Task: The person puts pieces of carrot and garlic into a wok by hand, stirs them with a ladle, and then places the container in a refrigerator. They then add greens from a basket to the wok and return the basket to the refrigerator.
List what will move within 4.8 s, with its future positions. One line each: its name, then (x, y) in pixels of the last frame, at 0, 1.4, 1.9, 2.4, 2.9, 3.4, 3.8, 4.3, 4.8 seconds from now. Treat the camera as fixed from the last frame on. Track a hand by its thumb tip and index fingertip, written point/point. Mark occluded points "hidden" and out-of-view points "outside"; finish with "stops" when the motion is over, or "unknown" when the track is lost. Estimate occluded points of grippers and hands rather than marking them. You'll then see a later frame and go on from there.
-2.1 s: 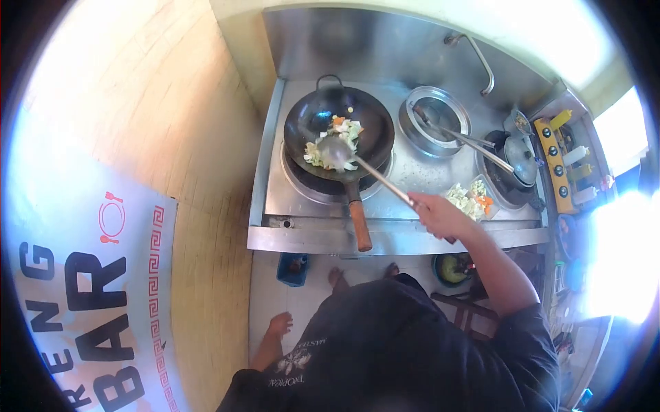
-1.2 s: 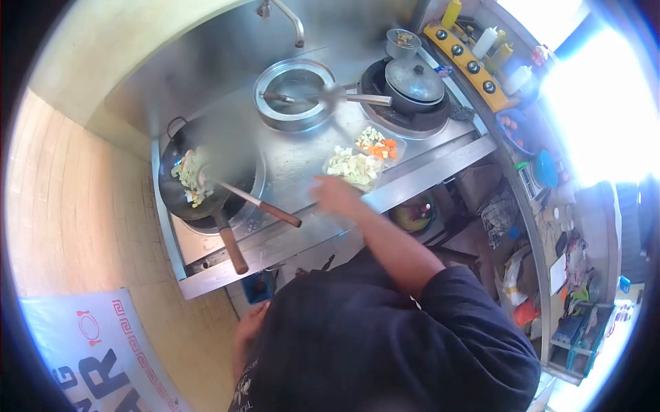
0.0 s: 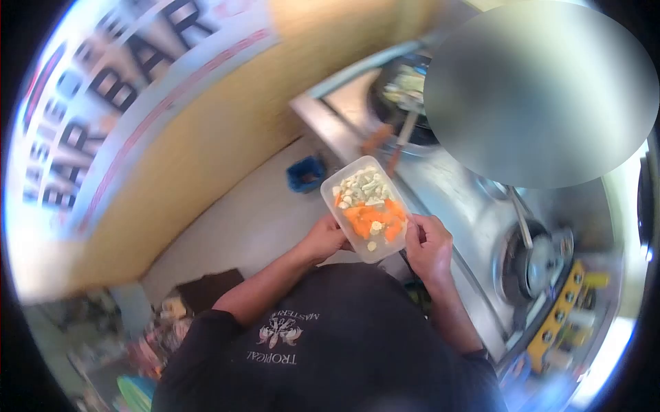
clear plastic container of carrot and garlic: (367, 209) (104, 289) (106, 313) (122, 331) (143, 358) (139, 362) hidden hidden hidden
left hand: (360, 223)/(365, 216) (107, 291)/(109, 289) (107, 312)/(109, 313) (120, 318)/(126, 317) unknown
right hand: (412, 223)/(412, 216) (94, 273)/(100, 275) (100, 300)/(104, 305) (116, 321)/(119, 324) (141, 356)/(143, 357) (138, 360)/(141, 362) (142, 306)/(145, 306) (128, 302)/(132, 304) (109, 357)/(114, 359)

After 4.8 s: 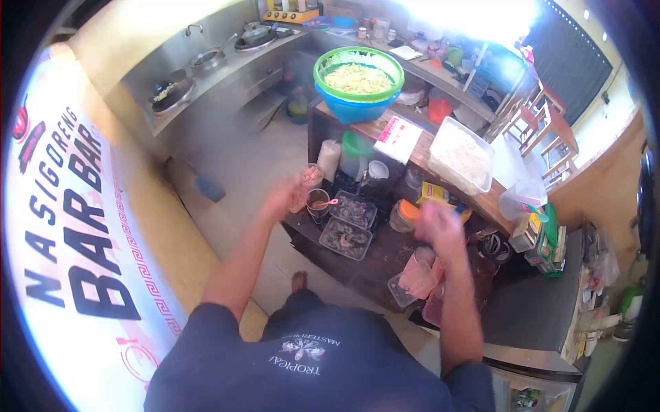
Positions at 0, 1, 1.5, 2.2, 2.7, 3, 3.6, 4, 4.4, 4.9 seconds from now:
blue plastic basket: (357, 107) (334, 71) (233, 70) (228, 50) (212, 49) (188, 51) (172, 65) (164, 72) (153, 90) (158, 79)
green basket of shredded cabbage: (358, 75) (357, 54) (262, 31) (283, 24) (277, 24) stops
chopped leafy greens: hidden hidden (228, 71) (226, 47) (208, 48) (184, 52) (168, 65) (164, 72) (154, 89) (156, 79)
left hand: (296, 176)/(304, 180) (310, 57)/(319, 61) (215, 77)/(217, 78) (217, 54)/(215, 55) (206, 53)/(205, 56) (186, 59)/(184, 60) (171, 70)/(169, 71) (165, 76)/(164, 78) (155, 92)/(154, 94) (159, 83)/(158, 85)
right hand: (426, 209)/(423, 206) (390, 68)/(399, 69) (283, 29)/(286, 29) (290, 25)/(292, 27) (213, 50)/(209, 51) (186, 63)/(182, 61) (175, 77)/(171, 76) (163, 68)/(162, 69) (163, 74)/(163, 74) (164, 86)/(163, 90)

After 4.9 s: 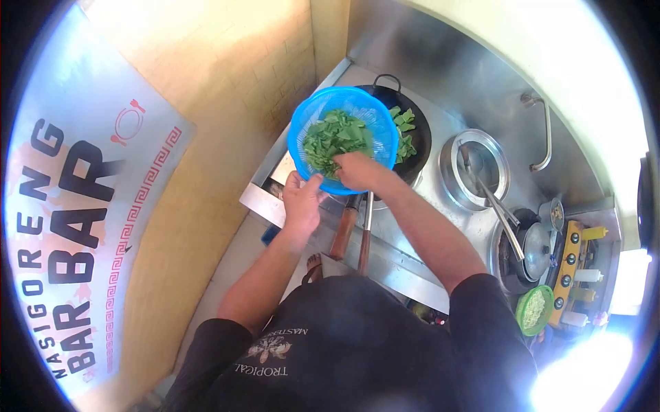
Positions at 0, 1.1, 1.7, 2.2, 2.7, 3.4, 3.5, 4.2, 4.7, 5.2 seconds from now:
blue plastic basket: (342, 140) (359, 140) (311, 127) (338, 135) (352, 139) (355, 130) (345, 125) (347, 128) (397, 149) (382, 149)
chopped leafy greens: (336, 142) (351, 141) (311, 134) (338, 139) (339, 128) (346, 137) (349, 131) (340, 133) (381, 154) (375, 154)
left hand: (319, 172)/(311, 171) (332, 172)/(326, 170) (291, 159)/(284, 154) (321, 168)/(311, 168) (332, 181)/(323, 174) (337, 164)/(329, 159) (330, 158)/(321, 154) (324, 167)/(313, 163) (362, 183)/(359, 170) (349, 184)/(343, 174)
right hand: (333, 173)/(328, 165) (326, 128)/(324, 133) (402, 100)/(406, 99) (377, 93)/(377, 96) (317, 154)/(345, 131) (339, 132)/(338, 131) (365, 107)/(365, 107) (356, 126)/(356, 123) (370, 160)/(370, 140) (358, 142)/(370, 134)

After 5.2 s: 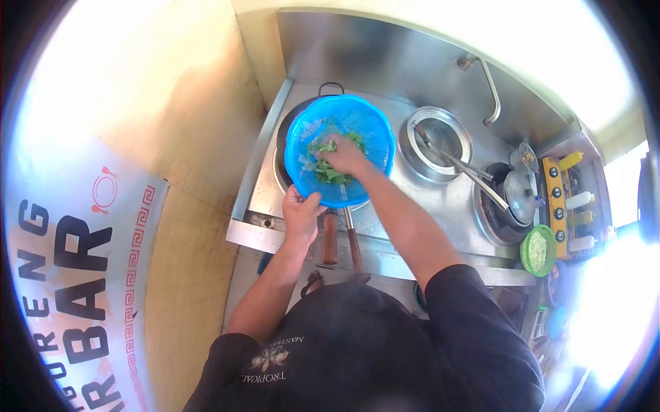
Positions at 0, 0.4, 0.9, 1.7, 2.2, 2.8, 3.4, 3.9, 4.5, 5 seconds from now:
blue plastic basket: (339, 150) (329, 146) (261, 160) (293, 113) (318, 102) (449, 181) (511, 254) (547, 248) (481, 239) (390, 309)
green basket of shredded cabbage: (537, 250) (537, 250) (537, 250) (537, 250) (537, 250) (537, 250) (539, 252) (579, 284) (537, 249) (539, 310)
chopped leafy greens: (336, 159) (330, 151) (343, 140) stops
left hand: (319, 191)/(312, 184) (313, 184)/(304, 175) (251, 198)/(244, 194) (270, 143)/(272, 143) (296, 140)/(287, 140) (417, 200)/(414, 195) (497, 251)/(492, 255) (535, 244)/(533, 248) (465, 242)/(459, 244) (348, 338)/(344, 334)
right hand: (317, 152)/(326, 141) (320, 120)/(326, 118) (345, 103)/(351, 93) (411, 195)/(411, 187) (429, 229)/(431, 219) (476, 264)/(475, 257) (536, 272)/(535, 270) (574, 308)/(574, 304) (535, 266)/(533, 264) (471, 276)/(473, 253)

